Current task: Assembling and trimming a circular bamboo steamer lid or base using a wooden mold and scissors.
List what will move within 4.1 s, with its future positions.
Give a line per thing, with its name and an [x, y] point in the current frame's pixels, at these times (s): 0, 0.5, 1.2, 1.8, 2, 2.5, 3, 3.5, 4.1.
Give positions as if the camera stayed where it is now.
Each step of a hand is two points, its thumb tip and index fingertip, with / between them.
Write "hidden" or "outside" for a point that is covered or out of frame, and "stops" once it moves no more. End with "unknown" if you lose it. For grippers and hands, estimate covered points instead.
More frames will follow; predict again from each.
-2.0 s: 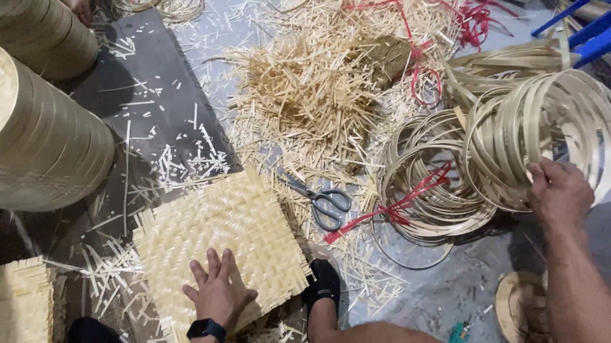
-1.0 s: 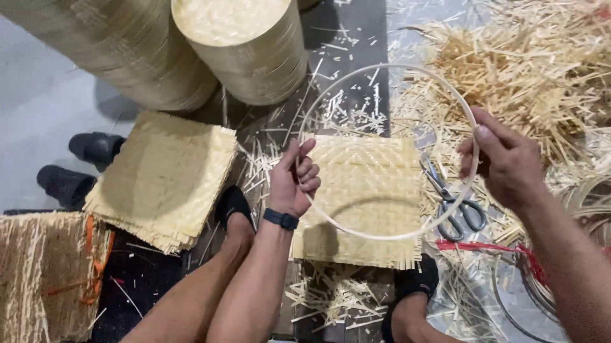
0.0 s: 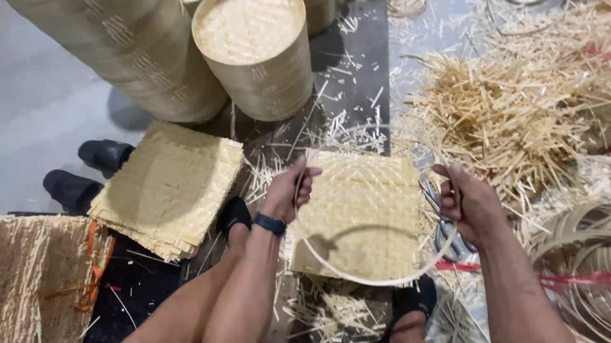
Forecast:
thin bamboo hoop: [375, 210] [367, 220] [358, 192] [345, 208] [344, 209] [346, 212] [348, 213] [345, 216] [351, 220]
woven bamboo mat: [355, 217] [355, 217] [355, 217] [355, 217] [355, 217] [355, 217] [355, 217] [347, 207] [353, 204]
left hand: [300, 156]/[314, 170] [285, 163]/[286, 176] [282, 177]/[289, 188] [287, 204]/[286, 196] [288, 208]/[286, 201] [291, 213]/[287, 201] [295, 212]/[291, 204] [320, 181]/[315, 170] [346, 164]/[347, 164]
right hand: [457, 162]/[436, 167] [423, 200]/[413, 181] [431, 185]/[416, 194] [400, 213]/[405, 206] [397, 215]/[403, 208] [400, 216]/[406, 212] [402, 219]/[407, 215] [362, 230]/[376, 206] [347, 192]/[349, 179]

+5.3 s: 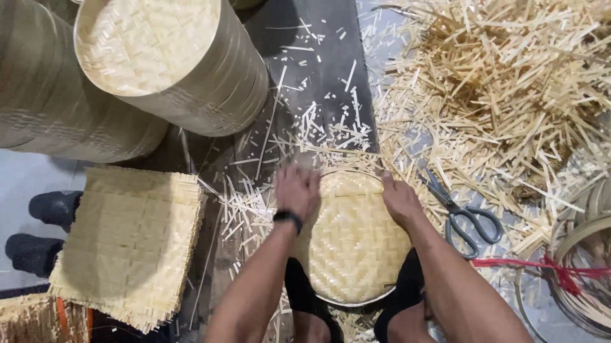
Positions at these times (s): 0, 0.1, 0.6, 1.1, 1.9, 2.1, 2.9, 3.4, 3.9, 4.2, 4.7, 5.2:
thin bamboo hoop: [355, 238] [354, 238] [345, 216] [345, 216] [354, 241] [353, 257] [347, 238] [349, 245] [350, 240] [352, 247] [345, 246] [345, 245]
woven bamboo mat: [355, 236] [354, 237] [345, 216] [345, 216] [354, 241] [353, 258] [349, 239] [351, 245] [350, 241] [352, 248] [345, 246] [346, 246]
round wooden mold: hidden hidden hidden hidden [354, 239] [354, 257] [347, 238] [348, 244] [350, 240] [352, 247] [345, 246] [345, 245]
grey-handled scissors: [453, 209] [453, 209] [453, 209] [453, 209] [453, 209] [453, 209] [438, 258] [417, 228] [422, 217] [420, 220] [417, 224] [410, 219]
left hand: [323, 171]/[313, 182] [311, 175]/[302, 193] [272, 177]/[274, 180] [271, 200]/[278, 209] [268, 209]/[289, 207] [306, 218]/[292, 206] [388, 254]/[372, 215] [386, 258]/[371, 215] [376, 276]/[380, 229] [373, 285]/[386, 242] [393, 264]/[353, 226] [386, 285]/[361, 233]
right hand: [387, 172]/[387, 184] [388, 171]/[386, 183] [435, 160]/[436, 171] [429, 222]/[434, 227] [435, 233]/[412, 227] [436, 243]/[448, 233] [430, 272]/[448, 258] [419, 239]/[440, 235] [421, 232]/[439, 221] [419, 230]/[442, 225] [412, 235]/[440, 235] [413, 228]/[436, 223]

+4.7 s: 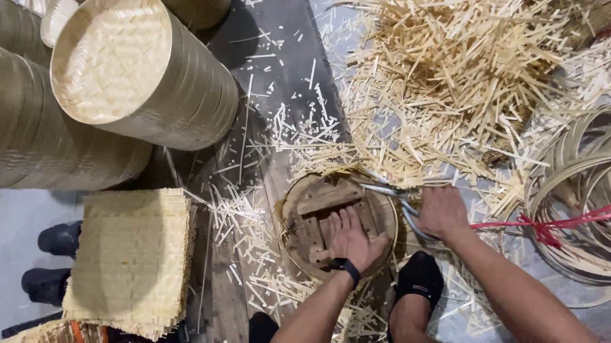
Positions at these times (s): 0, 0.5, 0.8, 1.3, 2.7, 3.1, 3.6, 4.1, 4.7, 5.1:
thin bamboo hoop: [340, 227] [341, 226] [341, 223] [340, 229] [335, 230] [333, 233] [332, 233] [333, 230] [335, 238] [332, 240]
woven bamboo mat: [340, 227] [341, 226] [341, 223] [340, 229] [335, 230] [333, 233] [332, 233] [333, 230] [335, 238] [332, 240]
round wooden mold: [340, 227] [341, 226] [341, 223] [340, 229] [335, 230] [333, 233] [332, 233] [333, 230] [335, 238] [332, 240]
grey-handled scissors: [399, 193] [393, 190] [408, 188] [400, 186] [403, 195] [415, 188] [400, 196] [402, 191] [391, 191] [392, 195]
left hand: [386, 236]/[346, 208] [383, 257]/[354, 213] [371, 268]/[355, 219] [348, 272]/[357, 231] [353, 269]/[354, 217] [362, 254]/[339, 212] [368, 248]/[335, 213] [361, 266]/[342, 220] [344, 279]/[350, 234] [329, 275]/[350, 243]
right hand: [403, 207]/[430, 204] [404, 202]/[426, 194] [420, 204]/[432, 191] [406, 201]/[424, 192] [405, 207]/[421, 197] [415, 206]/[433, 200] [412, 209]/[425, 204] [411, 206]/[423, 197] [395, 204]/[412, 187] [396, 206]/[412, 195]

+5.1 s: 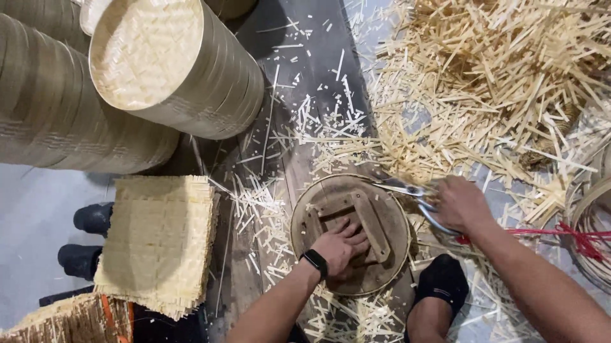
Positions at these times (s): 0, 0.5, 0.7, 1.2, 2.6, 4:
thin bamboo hoop: [350, 234] [347, 234] [349, 233] [348, 236] [356, 213] [297, 174]
woven bamboo mat: [350, 234] [347, 234] [349, 233] [348, 236] [356, 213] [297, 174]
round wooden mold: [350, 234] [347, 234] [349, 235] [349, 235] [357, 213] [421, 237]
grey-handled scissors: [416, 191] [447, 184] [464, 178] [456, 180] stops
left hand: [346, 270]/[369, 238] [343, 271]/[361, 250] [353, 213]/[351, 213] [377, 185]/[370, 183] [318, 246]/[319, 251] [234, 184]/[245, 208]
right hand: [420, 204]/[439, 193] [449, 204]/[468, 199] [458, 210]/[490, 190] [399, 227]/[404, 232] [409, 233]/[410, 233] [469, 238]/[448, 228]

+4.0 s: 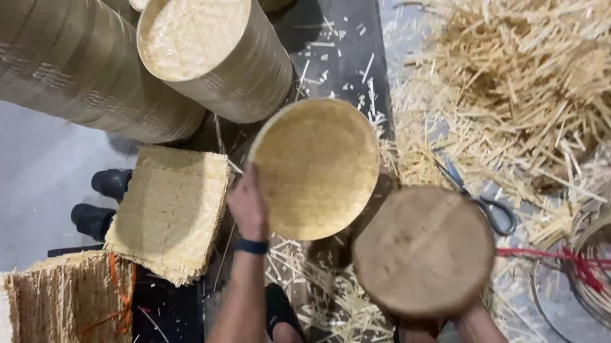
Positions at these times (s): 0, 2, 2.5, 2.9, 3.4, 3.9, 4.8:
thin bamboo hoop: [313, 169] [198, 24] stops
woven bamboo mat: [313, 169] [197, 23] stops
round wooden mold: [423, 251] [377, 208] [377, 208] [377, 208] hidden hidden hidden
woven bamboo mat: [170, 212] [170, 212] [176, 207] [171, 208] [369, 212] [368, 207] [370, 202]
left hand: [252, 170]/[258, 196] [224, 87]/[230, 69] [230, 210]/[208, 204] [197, 201]/[200, 205] [359, 277]/[363, 258] [314, 209]/[308, 209] [317, 207]/[308, 202]

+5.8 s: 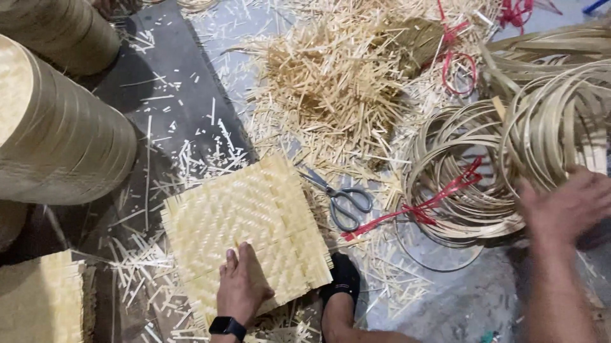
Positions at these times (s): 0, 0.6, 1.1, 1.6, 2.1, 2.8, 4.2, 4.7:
woven bamboo mat: [246, 240] [246, 240] [246, 240] [246, 240] [246, 240] [246, 240] [246, 240] [247, 227]
thin bamboo hoop: hidden outside [248, 142] [214, 206] [240, 234] [249, 228] [258, 221] [256, 233]
left hand: [271, 291]/[243, 242] [274, 288]/[247, 242] [313, 262]/[290, 226] [119, 255]/[133, 251] [147, 244]/[158, 256] [191, 256]/[184, 253] [204, 247]/[201, 245] [226, 182]/[222, 170]
right hand: [525, 187]/[567, 179] outside [330, 76]/[317, 85] [270, 154]/[262, 133] [268, 171]/[262, 166] [296, 202]/[296, 189] [307, 200]/[308, 192] [256, 301]/[238, 269]

